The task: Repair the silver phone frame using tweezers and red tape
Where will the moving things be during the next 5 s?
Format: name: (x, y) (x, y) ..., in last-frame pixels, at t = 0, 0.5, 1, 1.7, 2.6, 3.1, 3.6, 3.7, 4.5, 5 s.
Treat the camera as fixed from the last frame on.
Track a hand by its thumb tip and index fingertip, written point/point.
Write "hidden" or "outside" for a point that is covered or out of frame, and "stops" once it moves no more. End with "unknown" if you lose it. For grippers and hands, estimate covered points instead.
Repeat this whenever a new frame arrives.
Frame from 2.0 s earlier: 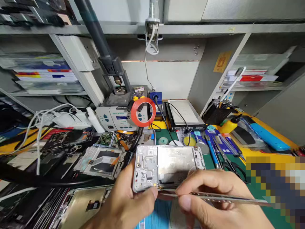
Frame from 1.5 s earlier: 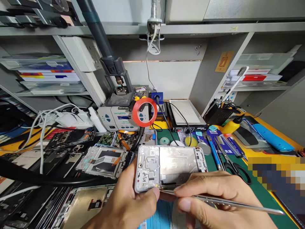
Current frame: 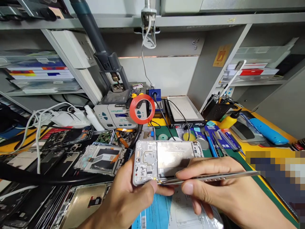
silver phone frame: (168, 162) (167, 160) (167, 160) (168, 161) (167, 159) (167, 160) (166, 160) (166, 160) (165, 156) (160, 154)
long metal tweezers: (209, 177) (204, 172) (204, 173) (213, 180) (218, 187) (213, 193) (206, 195) (206, 195) (201, 191) (198, 189)
left hand: (159, 177)/(161, 160) (159, 174)/(163, 159) (159, 176)/(162, 161) (156, 176)/(157, 157) (158, 172)/(161, 156) (157, 173)/(159, 150) (158, 172)/(157, 150) (159, 171)/(158, 150) (151, 160)/(152, 147) (150, 160)/(152, 147)
right hand: (177, 182)/(173, 181) (180, 173)/(176, 173) (179, 179)/(176, 178) (178, 184)/(179, 194) (179, 187)/(172, 185) (175, 191)/(167, 187) (174, 198)/(162, 189) (174, 196)/(163, 189) unknown

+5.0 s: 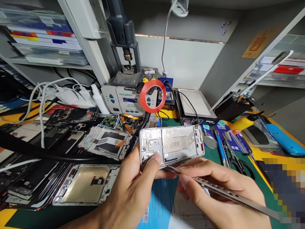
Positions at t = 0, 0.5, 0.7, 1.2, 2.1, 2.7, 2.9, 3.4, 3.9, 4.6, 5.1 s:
silver phone frame: (172, 146) (171, 144) (169, 143) (171, 145) (173, 146) (174, 148) (175, 148) (175, 148) (175, 148) (173, 146) (175, 153)
long metal tweezers: (217, 190) (222, 189) (227, 186) (220, 184) (226, 186) (217, 192) (216, 191) (217, 192) (226, 194) (237, 192) (206, 167)
left hand: (162, 151)/(162, 137) (160, 148)/(164, 136) (158, 146)/(165, 138) (157, 149)/(161, 139) (160, 148)/(161, 135) (160, 149)/(161, 137) (160, 150)/(161, 137) (160, 151)/(161, 138) (160, 152)/(157, 138) (155, 147)/(156, 137) (162, 153)/(164, 141)
right hand: (179, 176)/(180, 177) (178, 173)/(178, 178) (187, 172)/(187, 178) (183, 172)/(183, 178) (184, 172)/(183, 179) (179, 178)/(178, 185) (178, 177)/(176, 182) (179, 177)/(178, 183) (184, 178)/(182, 183) (191, 173)/(190, 188) (185, 182)/(196, 139)

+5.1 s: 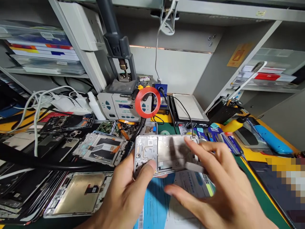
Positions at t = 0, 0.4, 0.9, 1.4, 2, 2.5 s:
silver phone frame: (168, 156) (173, 164) (174, 166) (171, 164) (167, 171) (165, 183)
long metal tweezers: (195, 168) (189, 166) (186, 164) (189, 167) (195, 163) (201, 176)
left hand: (155, 156)/(157, 145) (164, 165)/(164, 150) (162, 166)/(159, 151) (154, 153)/(165, 150) (163, 198)/(162, 140) (158, 211)/(161, 146)
right hand: (177, 185)/(186, 142) (176, 183)/(179, 144) (174, 182)/(176, 145) (178, 182)/(180, 146) (178, 193)/(181, 154) (188, 192)/(189, 152)

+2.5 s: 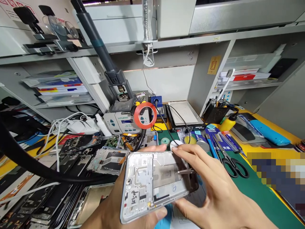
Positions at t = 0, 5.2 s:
silver phone frame: (160, 181) (147, 159)
long metal tweezers: (188, 172) (204, 176)
left hand: (158, 206)/(153, 151) (133, 155)/(143, 137)
right hand: (182, 187)/(175, 153) (171, 164)/(163, 161)

